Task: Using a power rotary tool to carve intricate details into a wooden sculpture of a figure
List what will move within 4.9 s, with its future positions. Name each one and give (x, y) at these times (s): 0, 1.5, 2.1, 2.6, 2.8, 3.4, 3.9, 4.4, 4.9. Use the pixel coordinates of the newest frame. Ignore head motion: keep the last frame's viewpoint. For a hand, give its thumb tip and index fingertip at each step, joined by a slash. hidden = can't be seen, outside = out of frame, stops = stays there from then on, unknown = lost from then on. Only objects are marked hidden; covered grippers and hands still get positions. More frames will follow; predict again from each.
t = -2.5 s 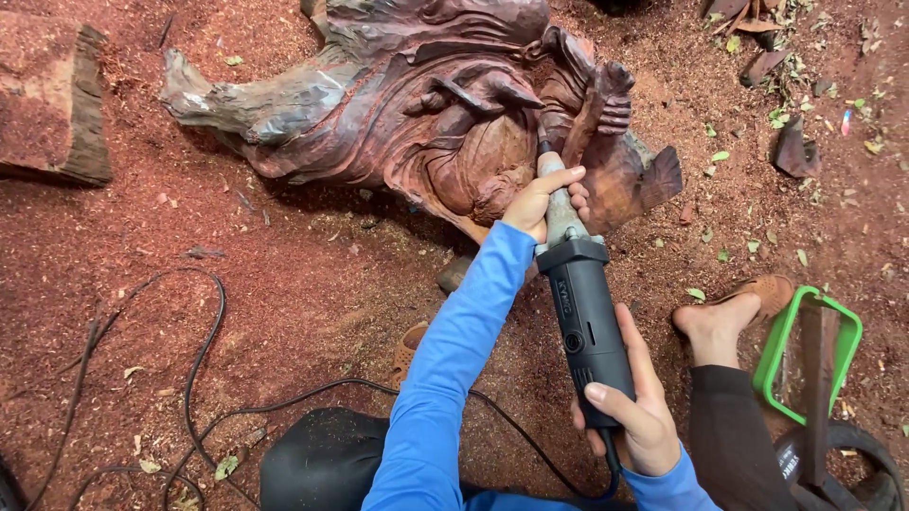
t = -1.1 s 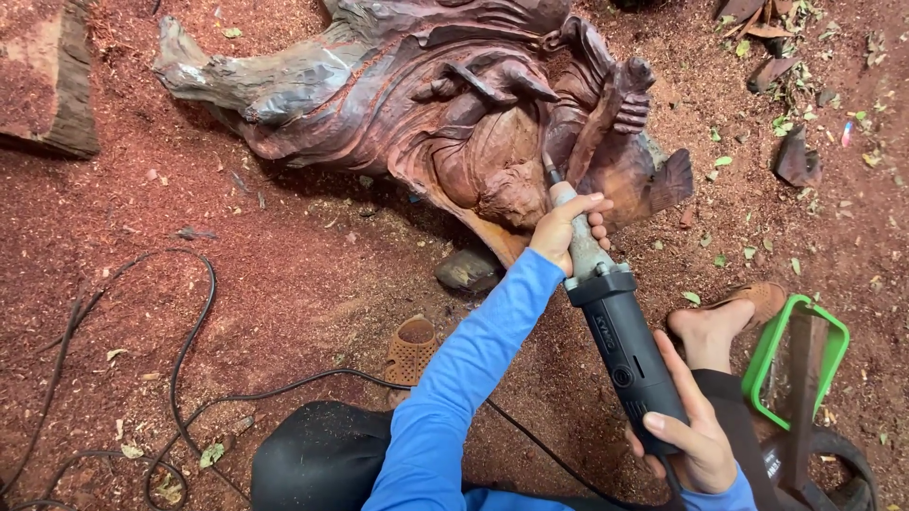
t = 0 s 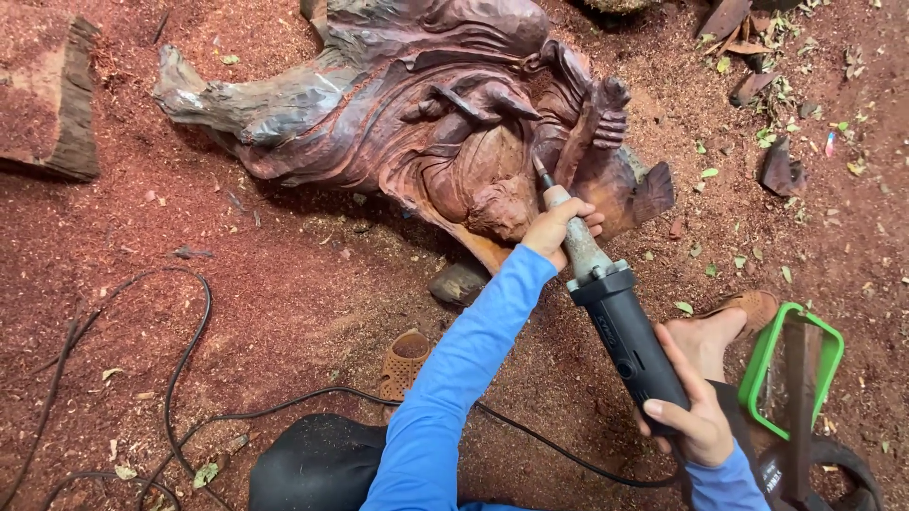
black and silver corded rotary tool: (606, 295) (588, 418) (605, 396) (607, 357) (586, 325) (577, 293) (574, 302) (621, 349) (676, 312)
left hand: (584, 207)/(588, 207) (624, 340)/(633, 334) (621, 311)/(613, 304) (609, 272)/(615, 263) (609, 253)/(617, 223) (592, 222)/(599, 212) (600, 232)/(602, 220) (632, 256)/(639, 245) (622, 208)/(627, 214)
right hand: (655, 409)/(658, 328) (570, 504)/(580, 429) (604, 485)/(631, 423) (608, 448)/(640, 381) (572, 405)/(599, 342) (564, 370)/(592, 313) (554, 382)/(577, 327) (626, 447)/(648, 375) (738, 434)/(754, 336)

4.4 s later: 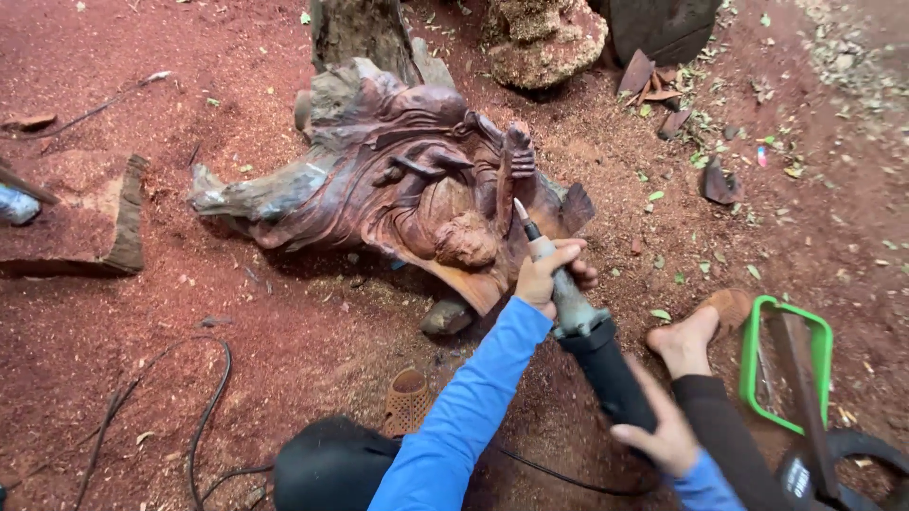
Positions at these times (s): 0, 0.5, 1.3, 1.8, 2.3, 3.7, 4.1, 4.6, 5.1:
black and silver corded rotary tool: (589, 338) (618, 290) (569, 236) (554, 236) (555, 238) (508, 266) (506, 267) (510, 271) (514, 272)
left hand: (571, 251)/(578, 242) (550, 212)/(556, 216) (508, 179)/(513, 181) (490, 178)/(494, 184) (492, 181)/(495, 188) (487, 192)/(493, 199) (483, 195)/(496, 198) (483, 198)/(511, 194) (484, 199)/(502, 198)
right hand: (619, 434)/(628, 362) (703, 390)/(693, 297) (651, 322)/(643, 258) (625, 320)/(618, 254) (626, 323)/(618, 257) (529, 363)/(547, 298) (527, 365)/(544, 300) (533, 366)/(546, 303) (541, 365)/(551, 303)

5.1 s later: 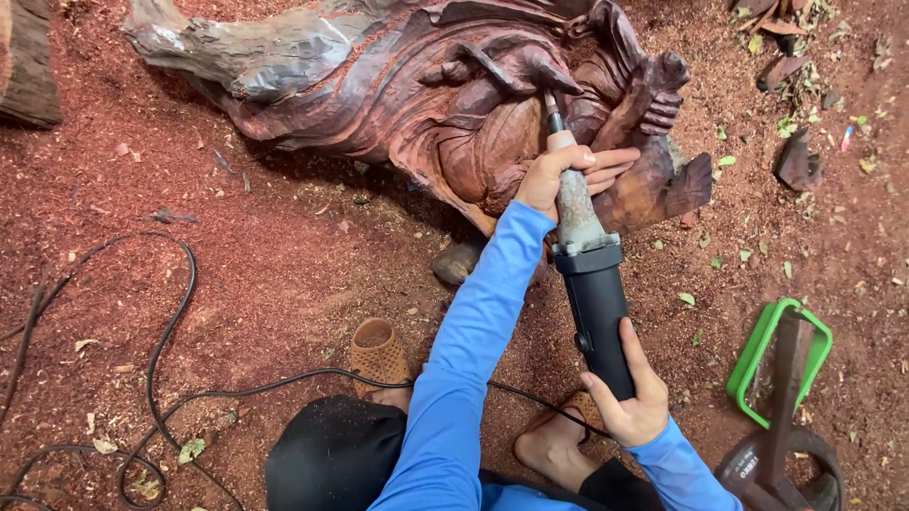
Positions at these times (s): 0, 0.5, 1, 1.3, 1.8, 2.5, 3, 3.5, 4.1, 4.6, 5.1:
black and silver corded rotary tool: (591, 270) (593, 270) (595, 273) (596, 273) (597, 272) (650, 263) (672, 241) (669, 241) (655, 256) (691, 311) (700, 248)
left hand: (583, 163)/(605, 169) (586, 162)/(589, 171) (589, 165)/(588, 170) (590, 166)/(586, 171) (592, 164)/(586, 168) (622, 161)/(629, 146) (620, 142)/(619, 141) (624, 140)/(624, 139) (625, 155)/(615, 143) (650, 217)/(667, 212) (635, 159)/(638, 159)
right hand: (588, 382)/(626, 322) (592, 379)/(631, 322) (595, 378)/(631, 325) (595, 377)/(632, 324) (596, 375)/(633, 323) (675, 380)/(707, 308) (723, 360)/(737, 277) (717, 367)/(736, 281) (686, 389)/(713, 307) (751, 425)/(759, 343) (805, 362)/(809, 284)

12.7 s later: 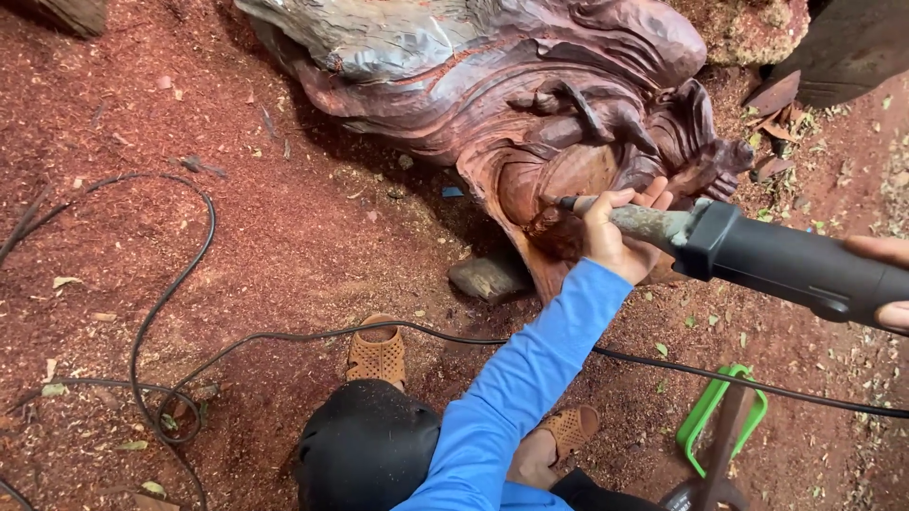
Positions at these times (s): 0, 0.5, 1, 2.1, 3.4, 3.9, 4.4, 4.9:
black and silver corded rotary tool: (721, 244) (730, 242) (723, 257) (735, 278) (712, 270) (724, 277) (702, 300) (688, 299)
left hand: (628, 191)/(634, 202) (647, 172)/(646, 185) (636, 197)/(641, 198) (669, 191)/(675, 185) (625, 212)/(630, 211) (654, 198)/(660, 194) (649, 212)/(655, 208) (622, 224)/(627, 221)

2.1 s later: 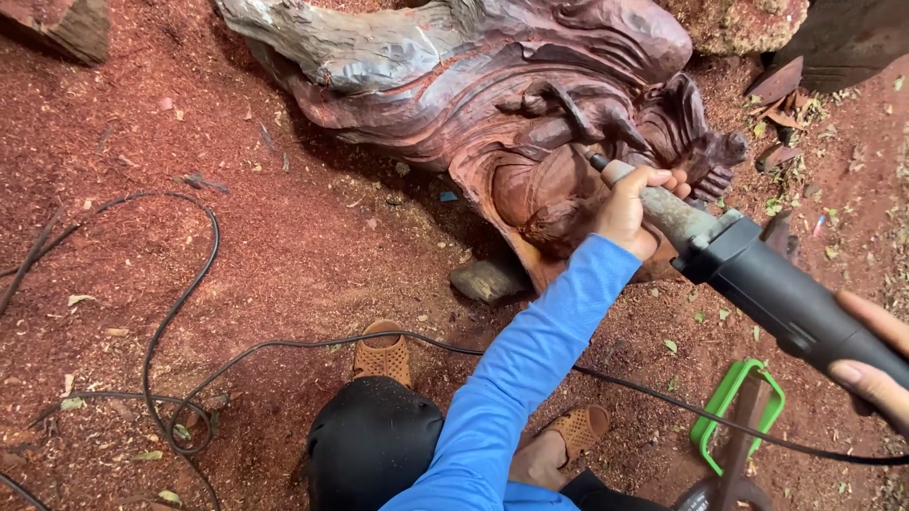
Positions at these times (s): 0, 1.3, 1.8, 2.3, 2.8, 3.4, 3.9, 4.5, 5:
black and silver corded rotary tool: (731, 261) (708, 254) (720, 260) (698, 285) (684, 284) (682, 288) (675, 293) (665, 296) (643, 392)
left hand: (661, 176)/(667, 170) (617, 199)/(624, 198) (646, 184)/(652, 179) (642, 198)/(649, 194) (615, 211)/(620, 208) (639, 202)/(651, 196) (631, 209)/(643, 204) (635, 209)/(631, 207) (668, 307)/(682, 294)
right hand: (838, 368)/(854, 295) (844, 338)/(831, 263) (834, 369)/(839, 291) (779, 399)/(796, 331) (784, 393)/(789, 321) (741, 407)/(761, 345) (734, 406)/(750, 344) (712, 404)/(731, 348) (634, 493)/(658, 410)

